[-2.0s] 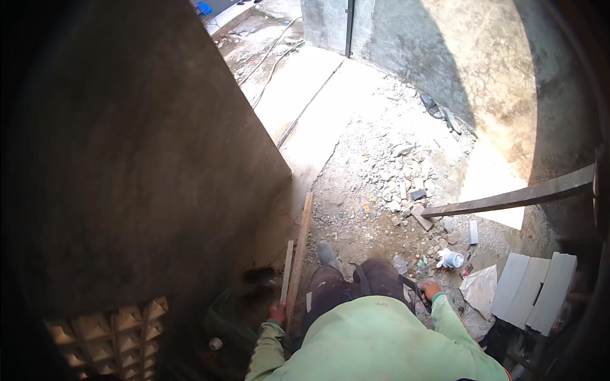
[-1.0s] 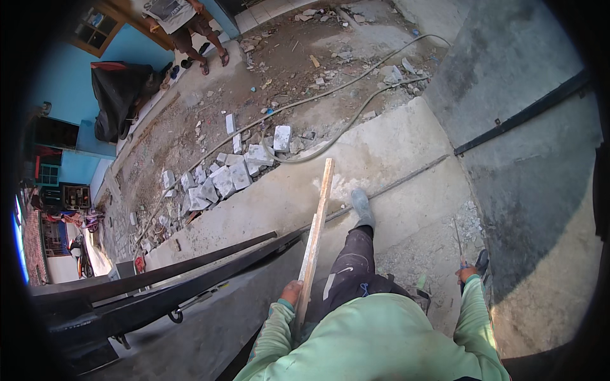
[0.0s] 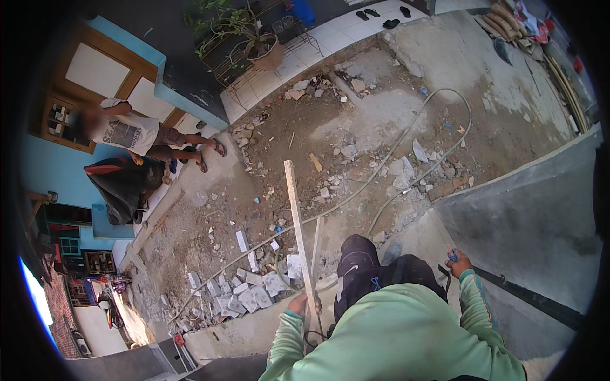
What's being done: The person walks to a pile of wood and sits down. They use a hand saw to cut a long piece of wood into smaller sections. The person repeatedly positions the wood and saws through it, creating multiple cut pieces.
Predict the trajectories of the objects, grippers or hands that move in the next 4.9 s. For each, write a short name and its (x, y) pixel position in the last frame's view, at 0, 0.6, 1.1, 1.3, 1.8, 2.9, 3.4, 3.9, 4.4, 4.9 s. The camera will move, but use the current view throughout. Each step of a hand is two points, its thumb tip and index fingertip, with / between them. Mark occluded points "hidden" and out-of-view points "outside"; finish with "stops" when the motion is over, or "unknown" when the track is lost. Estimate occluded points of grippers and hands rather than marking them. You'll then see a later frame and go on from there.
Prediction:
hand saw with blue handle: (446, 244) (403, 66) (433, 133) (437, 127) (436, 109) (505, 64) (505, 57) (525, 74) (544, 86) (548, 85)
long pale wooden stick: (303, 257) (323, 158) (352, 74) (358, 57) (395, 36) (469, 20) (494, 24) (517, 37) (534, 52) (549, 59)
short grayish wooden stick: (315, 252) (317, 140) (346, 55) (358, 37) (400, 15) (480, 9) (506, 15) (530, 31) (548, 49) (563, 61)
left hand: (307, 292)/(316, 295) (304, 172)/(300, 178) (330, 82)/(324, 88) (341, 61)/(336, 66) (381, 31)/(377, 34) (463, 14)/(459, 14) (489, 18)/(486, 18) (514, 30)/(510, 29) (534, 47)/(531, 46) (550, 57)/(548, 55)
right hand: (448, 263)/(454, 251) (404, 88)/(407, 85) (426, 138)/(431, 143) (431, 132)/(434, 137) (436, 104)/(435, 108) (505, 59)/(506, 64) (509, 50)/(506, 53) (528, 69)/(528, 75) (544, 78)/(544, 81) (551, 81)/(551, 86)

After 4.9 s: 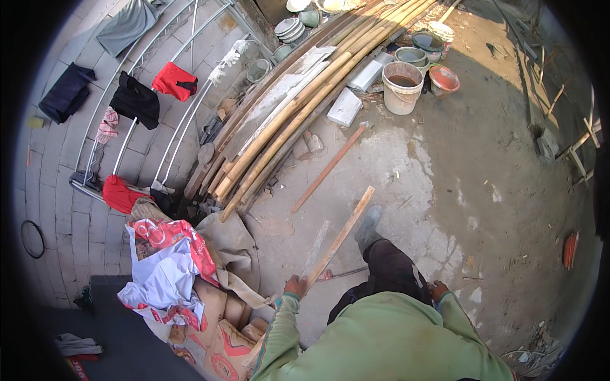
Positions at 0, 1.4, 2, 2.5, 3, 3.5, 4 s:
hand saw with blue handle: (430, 286) (378, 183) (374, 187) stops
long pale wooden stick: (313, 276) (337, 171) (362, 177) (379, 174) (365, 175) (361, 173) (356, 169)
short grayish wooden stick: (315, 250) (348, 143) (351, 155) (330, 164) stops
left hand: (306, 278)/(297, 278) (330, 167)/(325, 168) (342, 173)/(342, 170) (323, 177)/(321, 169) (218, 178)/(214, 179) (214, 175)/(211, 180) (228, 175)/(227, 180)
right hand: (429, 288)/(432, 280) (356, 206)/(362, 202) (364, 173)/(363, 174) (381, 167)/(381, 170) (365, 168)/(366, 170) (360, 168)/(362, 170) (356, 162)/(357, 163)

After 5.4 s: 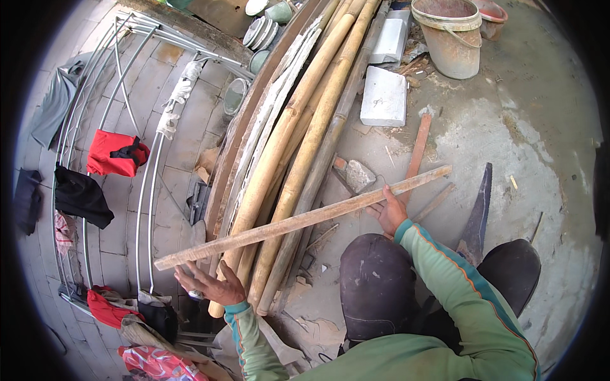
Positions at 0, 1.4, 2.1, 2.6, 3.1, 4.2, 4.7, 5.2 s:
hand saw with blue handle: (476, 227) (476, 227) (476, 227) (476, 227) (474, 229) (347, 87) (270, 92) (294, 119)
long pale wooden stick: (310, 218) (225, 148) (239, 149) (318, 139) (318, 167) (262, 162) (273, 152) (271, 158)
left hand: (217, 262)/(188, 261) (229, 142)/(225, 144) (264, 158)/(254, 151) (314, 144)/(309, 126) (304, 162)/(306, 139) (273, 158)/(264, 155) (279, 155)/(272, 152) (280, 155)/(272, 152)
right hand: (386, 185)/(376, 190) (354, 236)/(354, 212) (360, 213)/(364, 185) (519, 202)/(518, 183) (465, 281)/(469, 268) (396, 143)/(409, 100) (285, 114)/(288, 82) (312, 149)/(323, 120)

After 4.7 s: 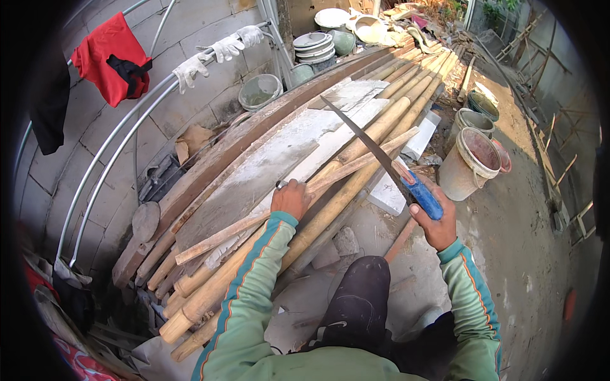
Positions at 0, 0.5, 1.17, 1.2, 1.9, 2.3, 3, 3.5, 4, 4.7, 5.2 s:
hand saw with blue handle: (388, 164) (382, 196) (341, 204) (341, 204) (324, 206) (327, 206) (327, 212) (334, 213) (333, 217) (341, 203) (429, 202)
long pale wooden stick: (305, 190) (299, 194) (289, 192) (289, 193) (273, 207) (285, 199) (283, 203) (281, 207) (274, 199) (273, 199) (255, 189)
left hand: (312, 197)/(303, 189) (312, 198)/(304, 188) (292, 198)/(283, 189) (293, 199)/(284, 190) (279, 213)/(265, 201) (292, 199)/(282, 194) (294, 202)/(285, 194) (297, 203)/(288, 194) (284, 196)/(275, 188) (292, 195)/(276, 189) (281, 201)/(269, 171)
right hand: (411, 208)/(418, 178) (403, 240)/(409, 216) (371, 248)/(373, 222) (371, 247)/(372, 222) (352, 246)/(353, 220) (357, 245)/(357, 221) (358, 251)/(359, 224) (367, 256)/(367, 230) (374, 264)/(373, 236) (381, 251)/(382, 224) (453, 253)/(457, 229)

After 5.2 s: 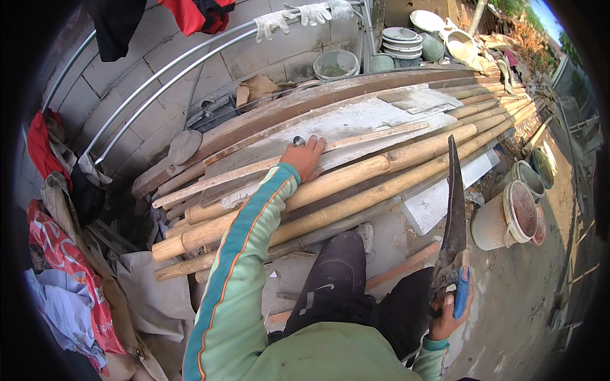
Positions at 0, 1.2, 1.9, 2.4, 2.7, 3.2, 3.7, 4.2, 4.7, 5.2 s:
hand saw with blue handle: (455, 233) (469, 261) (429, 226) (378, 204) (373, 213) (379, 214) (372, 194) (372, 198) (387, 235) (373, 206)
long pale wooden stick: (300, 152) (311, 121) (324, 172) (326, 172) (331, 173) (331, 174) (330, 173) (325, 174) stops
left hand: (320, 173)/(319, 140) (298, 137)/(318, 127) (339, 174)/(338, 164) (346, 172)/(339, 165) (350, 171)/(338, 168) (351, 171)/(340, 168) (348, 173)/(341, 165) stops
right hand: (453, 295)/(468, 273) (449, 309)/(466, 294) (426, 295)/(442, 269) (382, 255)/(398, 227) (377, 271)/(393, 245) (384, 270)/(398, 244) (381, 243)/(392, 219) (382, 245)/(391, 223) (395, 292)/(410, 264) (385, 261)/(395, 237)

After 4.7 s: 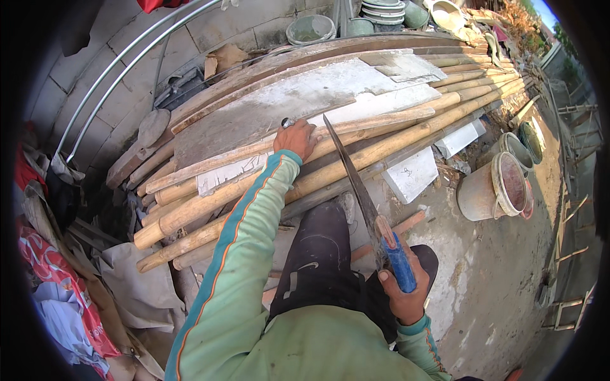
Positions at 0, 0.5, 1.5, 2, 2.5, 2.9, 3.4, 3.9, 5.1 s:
hand saw with blue handle: (369, 210) (352, 176) (366, 195) (369, 201) (363, 187) (364, 185) (348, 146) (339, 133) (363, 177)
right hand: (380, 273)/(396, 242) (367, 237)/(378, 210) (384, 252)/(396, 221) (388, 257)/(397, 226) (385, 240)/(391, 216) (381, 228)/(389, 203) (368, 191)/(373, 171) (363, 166)/(363, 157) (392, 225)/(399, 206)

